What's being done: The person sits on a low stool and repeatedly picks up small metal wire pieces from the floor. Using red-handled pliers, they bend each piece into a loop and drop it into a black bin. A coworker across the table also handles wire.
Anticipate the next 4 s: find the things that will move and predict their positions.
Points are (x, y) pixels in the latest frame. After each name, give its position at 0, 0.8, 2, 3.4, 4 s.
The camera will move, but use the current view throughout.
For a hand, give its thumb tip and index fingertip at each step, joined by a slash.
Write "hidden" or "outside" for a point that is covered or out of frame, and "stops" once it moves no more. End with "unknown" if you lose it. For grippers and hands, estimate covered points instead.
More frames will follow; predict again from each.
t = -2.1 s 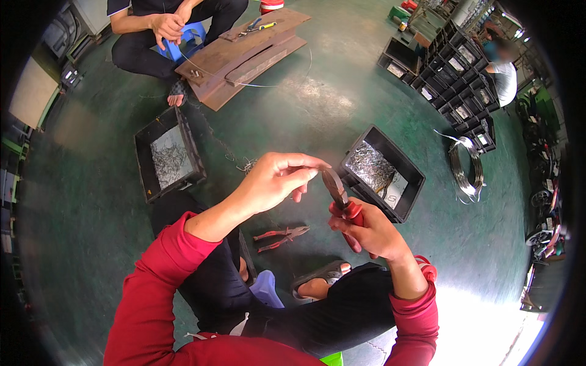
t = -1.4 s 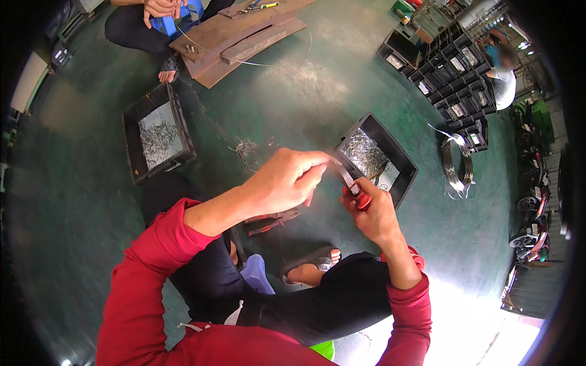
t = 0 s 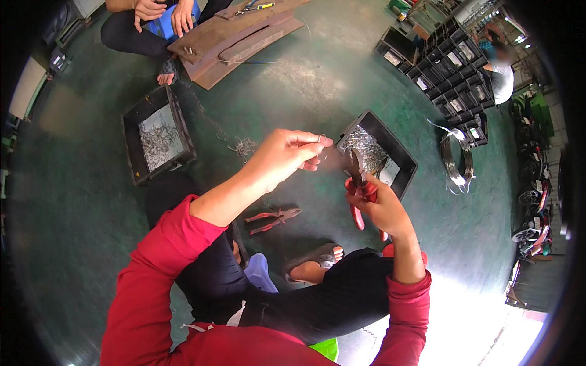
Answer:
red-handled pliers: (362, 188) (416, 229) (393, 223) (351, 175) (350, 188)
small metal wire piece: (323, 140) (367, 120) hidden hidden hidden
small metal wire piece: hidden hidden (307, 112) (330, 190) (330, 197)
left hand: (321, 147)/(330, 145) (365, 125)/(365, 117) (299, 111)/(303, 109) (315, 222)/(317, 224) (315, 227)/(313, 226)
right hand: (352, 201)/(351, 191) (407, 229)/(411, 220) (384, 231)/(384, 220) (329, 193)/(333, 180) (334, 198)/(336, 191)

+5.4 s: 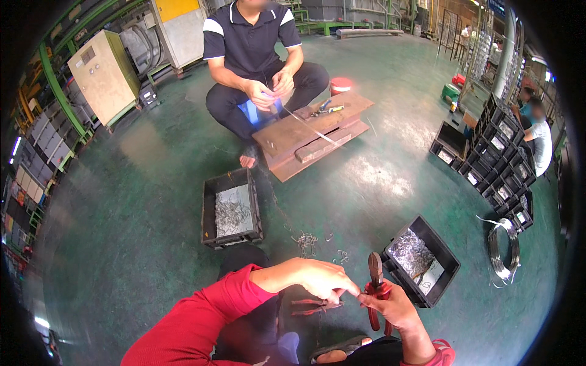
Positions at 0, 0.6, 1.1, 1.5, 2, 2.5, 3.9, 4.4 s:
red-handled pliers: (377, 290) (378, 288) (376, 288) (380, 286) (386, 282) (393, 288) (382, 284) (386, 287)
small metal wire piece: (359, 296) (361, 293) (360, 298) (362, 293) (365, 291) (362, 244) (376, 244) (366, 229)
left hand: (335, 302)/(358, 298) (337, 299)/(359, 295) (333, 300)/(356, 296) (335, 301)/(359, 294) (352, 291)/(364, 291) (359, 244)/(363, 246) (370, 246)/(377, 246) (362, 231)/(366, 231)
right hand: (360, 299)/(365, 292) (362, 294)/(367, 290) (362, 298)/(364, 290) (363, 291)/(368, 289) (371, 292)/(375, 286) (385, 291)/(378, 288) (371, 294)/(367, 285) (376, 294)/(370, 286)

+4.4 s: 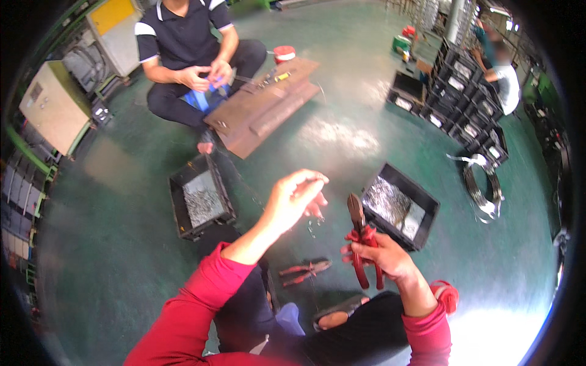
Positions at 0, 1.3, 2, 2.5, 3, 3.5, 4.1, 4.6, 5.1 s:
red-handled pliers: (363, 235) (356, 244) (362, 243) (363, 238) (352, 243) (348, 244) (365, 233) (367, 235) (369, 230)
small metal wire piece: (324, 179) (335, 208) (340, 212) (340, 209) (329, 184) (333, 190) (341, 200) (340, 203) (340, 205)
left hand: (320, 182)/(326, 182) (330, 209)/(340, 208) (329, 217)/(341, 217) (333, 217)/(338, 221) (328, 186)/(341, 184) (330, 192)/(347, 183) (335, 205)/(342, 200) (331, 205)/(343, 205) (329, 203)/(342, 205)
right hand: (354, 245)/(347, 238) (346, 257)/(349, 251) (348, 247)/(359, 243) (352, 237)/(363, 232) (343, 250)/(340, 247) (343, 245)/(328, 254) (355, 240)/(364, 237) (361, 239)/(371, 232) (374, 233)/(380, 223)

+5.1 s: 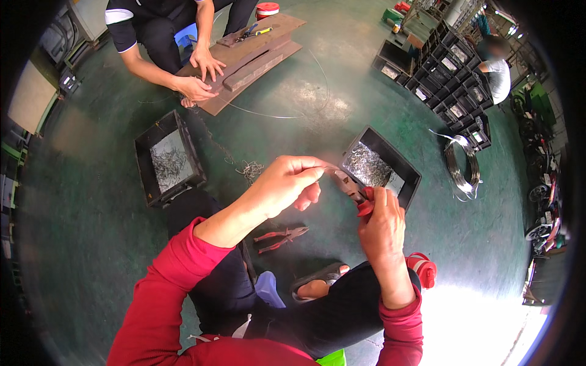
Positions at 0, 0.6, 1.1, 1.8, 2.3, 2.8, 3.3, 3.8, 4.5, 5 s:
red-handled pliers: (360, 199) (360, 205) (357, 206) (358, 222) (368, 262) (365, 270) (373, 248) (360, 221) (353, 218) (353, 221)
small metal wire piece: (331, 169) (332, 171) (332, 172) (316, 161) hidden hidden hidden hidden hidden hidden
small metal wire piece: hidden hidden hidden hidden hidden (270, 163) (309, 156) (335, 152) (327, 166) (331, 178)
left hand: (320, 167)/(332, 170) (324, 175)/(336, 175) (325, 178)/(337, 180) (313, 165)/(317, 165) (388, 146)/(385, 143) (270, 155)/(268, 155) (305, 156)/(306, 158) (335, 155)/(335, 150) (318, 157)/(322, 149) (319, 184)/(333, 179)
right hand: (365, 203)/(373, 193) (351, 209)/(360, 203) (343, 213)/(353, 207) (349, 230)/(358, 219) (371, 269)/(378, 258) (371, 276)/(372, 264) (370, 256)/(378, 247) (350, 228)/(343, 224) (338, 225)/(340, 225) (338, 230)/(344, 228)

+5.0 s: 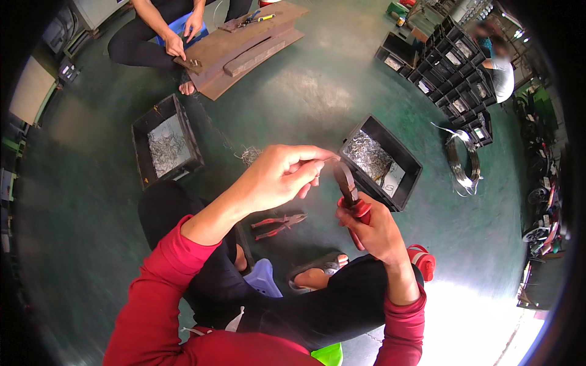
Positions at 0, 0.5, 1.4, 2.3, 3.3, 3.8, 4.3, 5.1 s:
red-handled pliers: (354, 206) (357, 204) (356, 194) (338, 215) (359, 201) (362, 198) (366, 197) (360, 248)
small metal wire piece: (333, 159) (332, 167) (333, 157) (330, 144) (334, 157) (334, 159) (332, 163) hidden
left hand: (320, 164)/(335, 160) (321, 173)/(335, 173) (325, 164)/(333, 165) (323, 146)/(341, 141) (322, 162)/(318, 169) (323, 163)/(315, 186) (323, 163)/(310, 184) (387, 127)/(363, 133)
right hand: (339, 214)/(345, 213) (341, 209)/(349, 206) (339, 200)/(347, 190) (336, 216)/(308, 227) (343, 207)/(352, 203) (358, 202)/(369, 193) (375, 202)/(378, 185) (362, 256)/(371, 245)

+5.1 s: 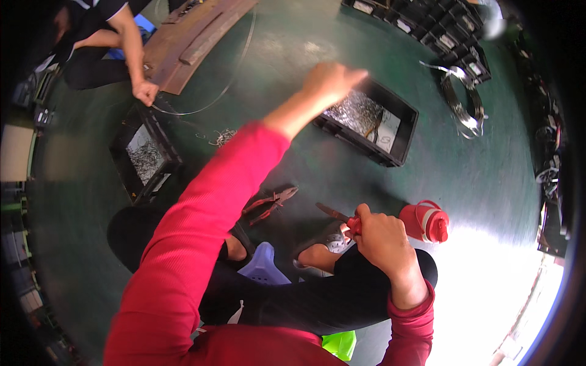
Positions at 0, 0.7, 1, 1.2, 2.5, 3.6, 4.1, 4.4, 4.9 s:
red-handled pliers: (352, 223) (362, 236) (364, 221) (365, 201) (327, 192) (319, 188) (294, 204) (310, 192) (323, 180)
small metal wire piece: hidden (268, 137) (286, 102) (307, 106) (281, 158) (261, 131) (256, 124) (269, 135) (278, 138)
left hand: (360, 74)/(334, 88) (266, 134)/(263, 132) (283, 107)/(286, 105) (300, 110)/(313, 112) (264, 171)/(285, 166) (255, 138)/(274, 140) (244, 129)/(274, 115) (217, 113)/(255, 100) (260, 150)/(282, 143)
right hand: (356, 233)/(365, 218) (368, 243)/(372, 227) (362, 228)/(374, 221) (352, 209)/(365, 205) (312, 203)/(321, 194) (301, 202)/(304, 196) (282, 216)/(271, 225) (290, 206)/(296, 204) (307, 188)/(319, 180)

